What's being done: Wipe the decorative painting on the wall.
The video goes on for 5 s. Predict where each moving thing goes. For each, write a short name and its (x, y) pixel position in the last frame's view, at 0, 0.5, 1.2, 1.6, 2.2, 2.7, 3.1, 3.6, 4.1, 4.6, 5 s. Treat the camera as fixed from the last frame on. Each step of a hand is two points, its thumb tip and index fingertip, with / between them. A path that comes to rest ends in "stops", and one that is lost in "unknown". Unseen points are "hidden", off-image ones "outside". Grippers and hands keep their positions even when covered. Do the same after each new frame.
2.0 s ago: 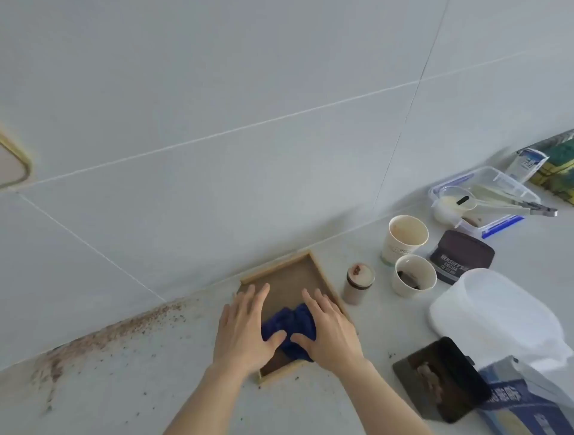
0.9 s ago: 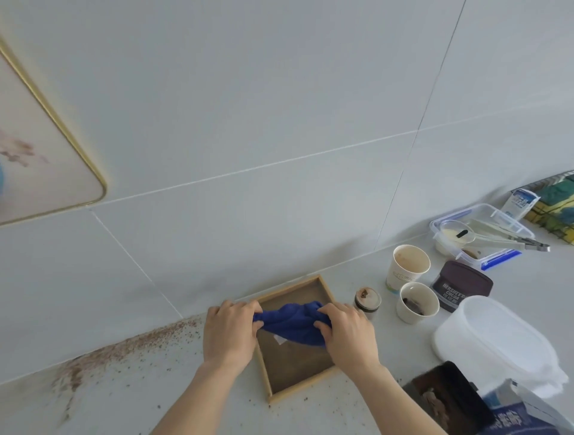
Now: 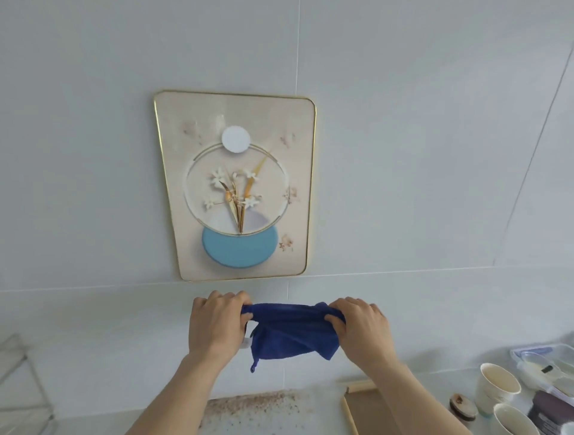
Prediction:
dark blue rag: (291, 329) (249, 310) (284, 308) (294, 239) (289, 258) (293, 229) (295, 279) (298, 204) (290, 179) (293, 178) (293, 209)
left hand: (249, 309)/(246, 309) (206, 286)/(204, 288) (273, 306)/(280, 281) (268, 236)/(267, 206) (262, 231)/(265, 202) (262, 230)/(265, 201) (262, 231)/(265, 202) (265, 217)/(263, 185) (264, 208)/(260, 174) stops
right hand: (336, 307)/(331, 311) (301, 285)/(302, 288) (287, 298)/(286, 288) (298, 250)/(297, 233) (286, 274)/(273, 266) (304, 237)/(294, 236) (302, 293)/(291, 291) (300, 213)/(296, 209) (302, 187)/(292, 184) (306, 188)/(295, 184) (311, 222)/(297, 216)

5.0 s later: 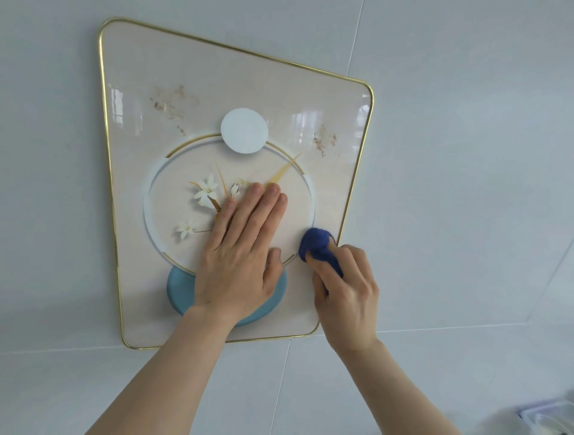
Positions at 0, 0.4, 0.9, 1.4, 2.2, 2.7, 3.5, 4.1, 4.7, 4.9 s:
dark blue rag: (317, 248) (335, 257) (332, 144) (347, 137) (320, 222) (323, 238) (326, 157) (301, 166) (181, 135) (162, 121)
left hand: (270, 242)/(274, 189) (277, 242)/(275, 189) (277, 224)/(269, 160) (278, 224)/(270, 161) (276, 223)/(269, 160) (276, 226)/(271, 159) (270, 230)/(270, 161) (214, 199)/(167, 122) (194, 226)/(118, 131) (194, 225)/(119, 131)
right hand: (339, 267)/(319, 257) (335, 272)/(328, 262) (336, 164)/(325, 154) (357, 158)/(342, 146) (342, 244)/(321, 232) (334, 264)/(318, 254) (328, 179)/(323, 177) (289, 169)/(298, 131) (210, 153)/(171, 121) (193, 140)/(153, 107)

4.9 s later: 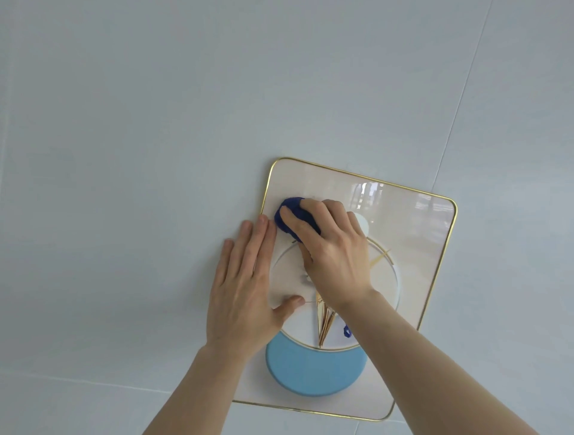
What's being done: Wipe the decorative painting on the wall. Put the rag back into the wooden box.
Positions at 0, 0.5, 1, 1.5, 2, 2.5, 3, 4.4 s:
dark blue rag: (295, 218) (327, 214) (303, 187) (311, 240) (345, 311) outside outside outside
left hand: (301, 297)/(265, 223) (300, 297)/(265, 223) (301, 296)/(265, 223) (297, 300)/(264, 222) (298, 306)/(266, 224) outside/(375, 390) outside outside
right hand: (314, 232)/(292, 209) (343, 238)/(326, 205) (314, 200)/(301, 177) (332, 254)/(312, 233) (367, 339)/(344, 317) outside outside outside

